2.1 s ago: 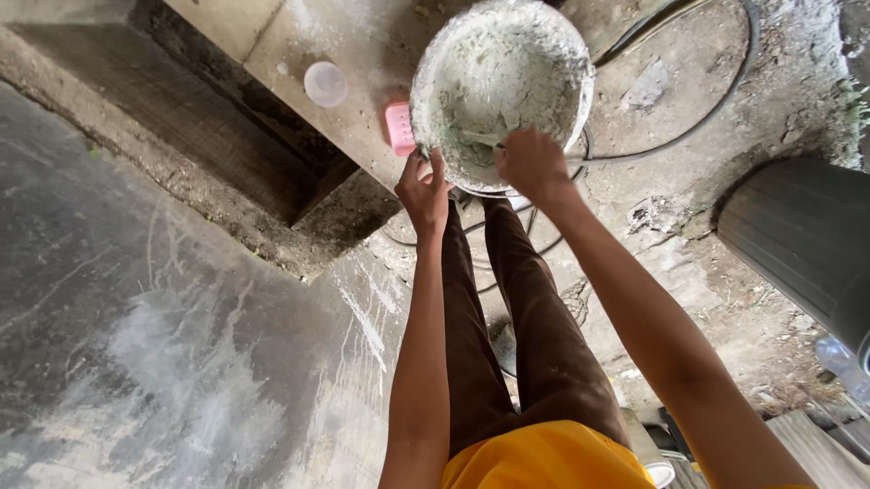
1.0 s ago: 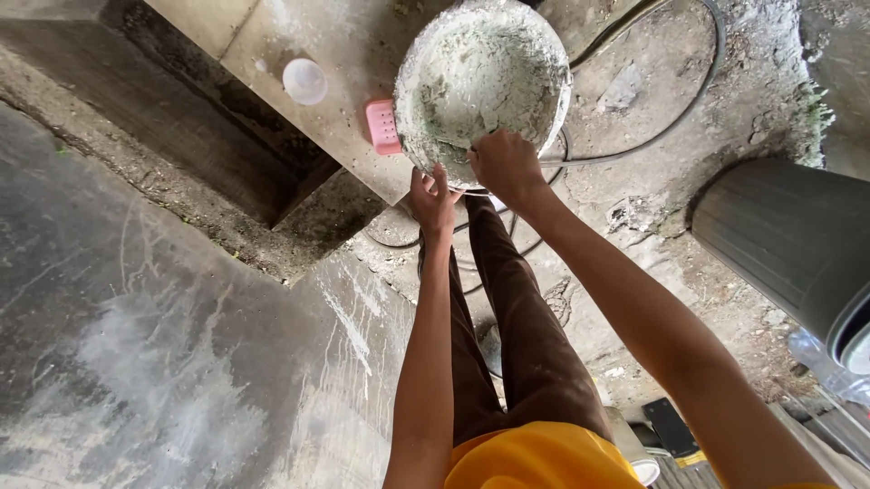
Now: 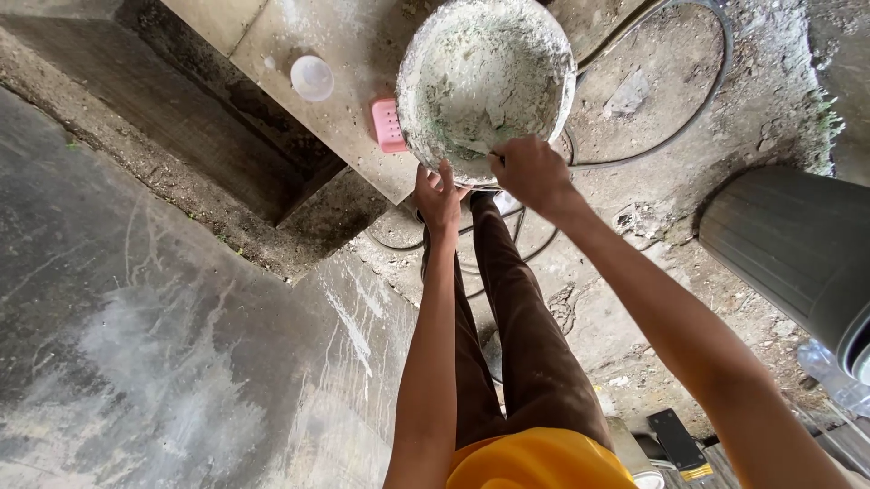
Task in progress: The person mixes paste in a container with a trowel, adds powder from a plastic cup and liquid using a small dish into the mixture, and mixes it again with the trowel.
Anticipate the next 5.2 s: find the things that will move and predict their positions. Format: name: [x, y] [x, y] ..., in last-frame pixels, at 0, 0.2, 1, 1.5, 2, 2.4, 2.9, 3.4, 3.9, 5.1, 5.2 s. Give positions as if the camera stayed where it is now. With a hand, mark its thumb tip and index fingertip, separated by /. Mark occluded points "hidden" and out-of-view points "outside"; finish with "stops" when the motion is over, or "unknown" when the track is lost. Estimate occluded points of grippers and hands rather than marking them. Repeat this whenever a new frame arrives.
black-handled trowel: [483, 148] [472, 135] [479, 134] [479, 134] [476, 124] [476, 121] [485, 113] [479, 123] [456, 135] [462, 142] [462, 141]
right hand: [492, 155]/[503, 165] [480, 155]/[495, 155] [487, 137]/[499, 148] [485, 139]/[498, 142] [489, 132]/[498, 136] [488, 129]/[498, 134] [495, 129]/[504, 130] [487, 135]/[490, 140] [464, 143]/[473, 156] [471, 148]/[483, 166] [474, 147]/[484, 162]

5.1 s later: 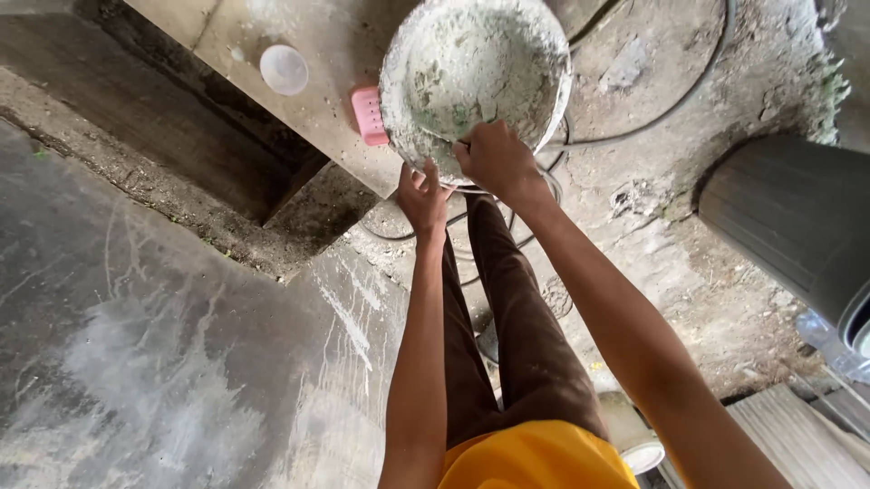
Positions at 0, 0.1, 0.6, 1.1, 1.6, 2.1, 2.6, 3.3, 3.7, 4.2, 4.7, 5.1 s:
white paste-crusted bucket: [474, 87] [472, 87] [462, 84] [460, 81] [451, 90] [454, 76] [455, 76] [450, 78] [449, 75] [458, 80] [466, 72] [464, 73]
black-handled trowel: [447, 137] [447, 137] [469, 122] [486, 136] [453, 148] [454, 128] [437, 154] [442, 159] [438, 152] [448, 128] [453, 133] [458, 124]
left hand: [433, 157]/[426, 153] [431, 158]/[421, 154] [384, 117]/[374, 113] [431, 165]/[424, 165] [429, 163]/[430, 165] [436, 169]/[415, 168] [432, 168]/[423, 160] [432, 162]/[424, 155] [428, 157]/[408, 156] [427, 158]/[408, 157] [431, 155]/[405, 157] [430, 151]/[406, 150]
right hand: [457, 143]/[470, 161] [460, 142]/[471, 157] [477, 130]/[482, 125] [497, 145]/[505, 142] [459, 147]/[479, 157] [467, 136]/[483, 153] [444, 159]/[454, 166] [446, 159]/[456, 159] [450, 157]/[461, 160] [451, 138]/[472, 147] [461, 135]/[483, 140] [475, 134]/[493, 135]

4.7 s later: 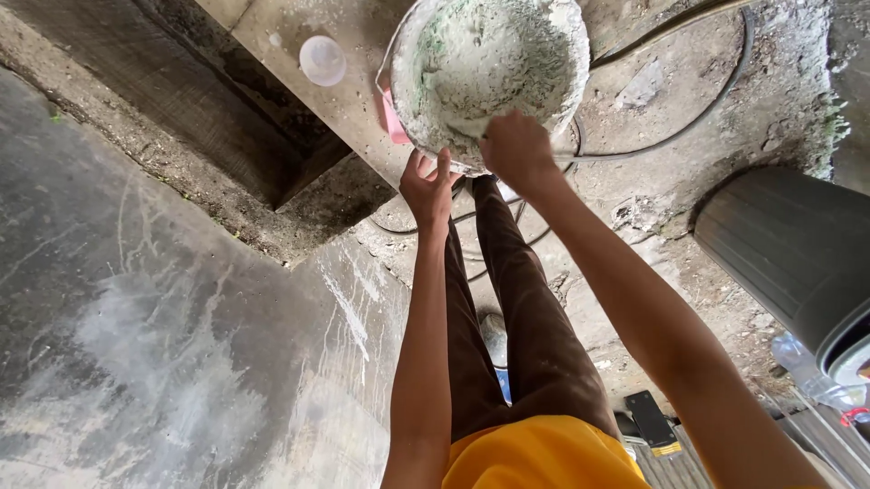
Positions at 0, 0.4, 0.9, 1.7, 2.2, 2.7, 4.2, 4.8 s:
white paste-crusted bucket: [489, 76] [488, 76] [496, 79] [506, 87] [504, 73] [500, 72] [493, 88] [500, 85]
black-handled trowel: [472, 133] [477, 125] [497, 123] [521, 116] [487, 124] [501, 106] [503, 163] [509, 159]
left hand: [447, 153]/[419, 153] [447, 149]/[422, 146] [448, 148]/[427, 139] [439, 130]/[415, 117] [462, 147]/[444, 132] [449, 140]/[425, 135] [470, 173]/[473, 171] [441, 148]/[438, 145]
right hand: [479, 136]/[500, 143] [492, 137]/[510, 140] [521, 118]/[538, 125] [547, 119]/[565, 133] [512, 124]/[518, 126] [533, 115]/[549, 132] [528, 165]/[540, 172] [537, 160]/[543, 172]

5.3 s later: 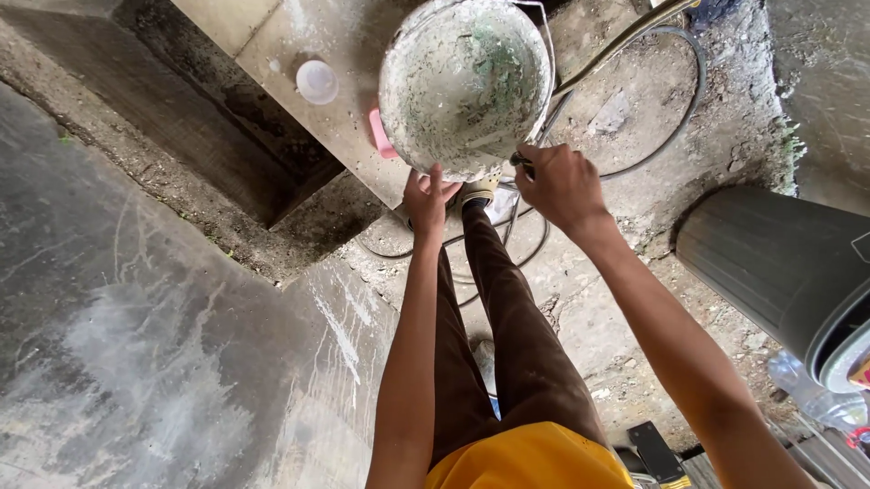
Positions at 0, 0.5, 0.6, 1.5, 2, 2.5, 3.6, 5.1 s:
white paste-crusted bucket: [465, 88] [458, 100] [460, 100] [464, 95] [470, 97] [471, 97] [483, 88] [481, 97]
black-handled trowel: [504, 152] [504, 157] [497, 162] [476, 150] [453, 71] [453, 74] [459, 87] [457, 80]
left hand: [436, 165]/[429, 159] [431, 162]/[416, 162] [430, 162]/[418, 160] [409, 151]/[412, 150] [412, 151]/[416, 154] [436, 166]/[443, 167] [438, 155]/[420, 153] [434, 154]/[411, 147]
right hand: [524, 169]/[525, 162] [532, 165]/[538, 174] [530, 155]/[535, 171] [501, 155]/[512, 162] [475, 106]/[475, 79] [477, 103]/[472, 71] [482, 118]/[485, 108] [484, 108]/[481, 82]

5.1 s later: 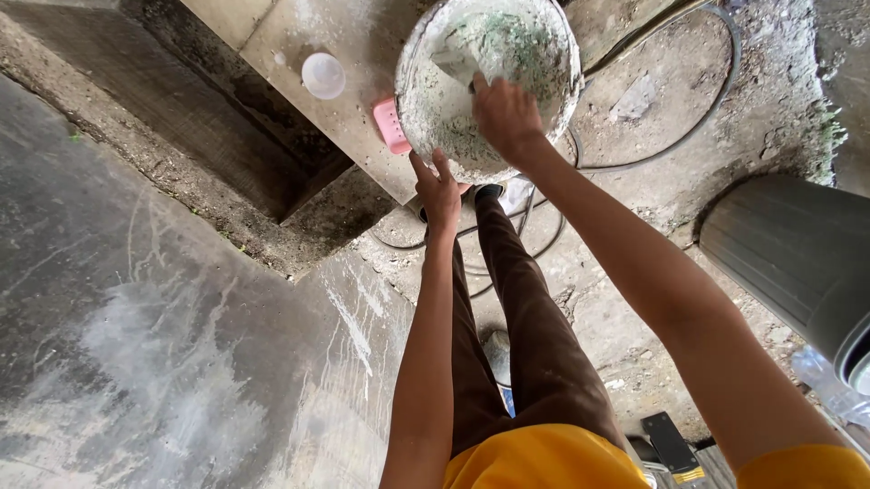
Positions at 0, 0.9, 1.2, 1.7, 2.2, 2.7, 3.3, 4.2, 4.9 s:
white paste-crusted bucket: [488, 88] [486, 91] [486, 90] [487, 92] [481, 84] [483, 89] [485, 115] stops
black-handled trowel: [462, 71] [473, 125] [505, 70] [484, 100] [461, 78] [486, 95] [494, 90] hidden hidden
small translucent plastic cup: [324, 76] [324, 76] [324, 76] [324, 76] [324, 76] [324, 76] [324, 76] [309, 68] [362, 227]
left hand: [438, 150]/[415, 141] [436, 147]/[410, 138] [437, 151]/[411, 141] [435, 146]/[404, 137] [432, 146]/[405, 143] [423, 141]/[401, 129] [391, 141]/[368, 113] [364, 93]/[323, 55] [415, 154]/[347, 129]
right hand: [491, 100]/[487, 73] [494, 125]/[505, 141] [523, 76]/[537, 87] [498, 107]/[509, 113] [477, 105]/[487, 98] [506, 115]/[526, 114] [527, 97]/[520, 85] [522, 112]/[516, 80] [520, 159]/[500, 102]

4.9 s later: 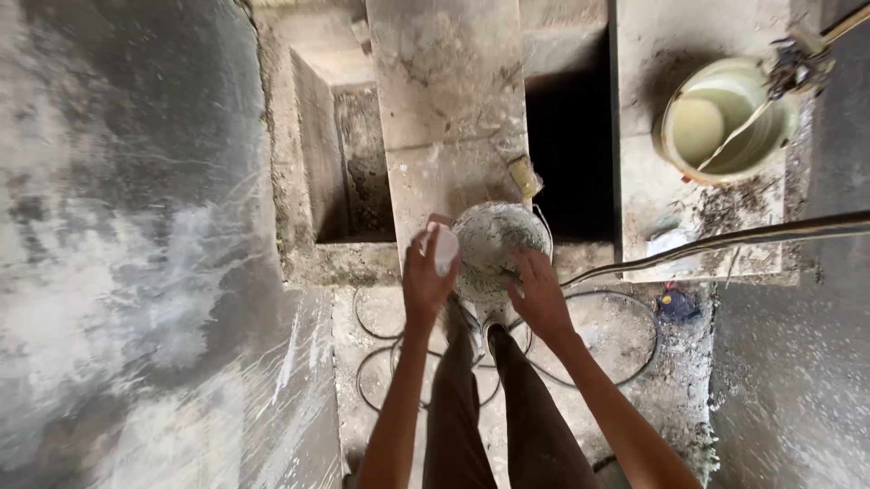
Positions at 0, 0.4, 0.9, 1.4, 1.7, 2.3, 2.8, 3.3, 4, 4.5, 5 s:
small translucent plastic cup: [442, 249] [506, 339] [603, 416] [737, 416] [762, 367] [688, 270] [678, 257] [671, 251] [686, 268] [714, 281] [700, 325]
left hand: [458, 253]/[435, 222] [524, 338]/[496, 293] [572, 392]/[544, 332] [645, 395]/[632, 344] [678, 361]/[664, 325] [642, 279]/[647, 265] [636, 267]/[633, 251] [640, 265]/[642, 252] [644, 268]/[641, 252] [654, 285]/[652, 259] [622, 326]/[622, 297]
right hand: [507, 282]/[511, 251] [505, 346]/[512, 291] [569, 400]/[605, 356] [677, 399]/[724, 373] [706, 364]/[753, 338] [659, 281]/[691, 257] [659, 271]/[669, 252] [643, 268]/[658, 241] [656, 277]/[681, 255] [678, 286]/[710, 268] [657, 325]/[695, 303]

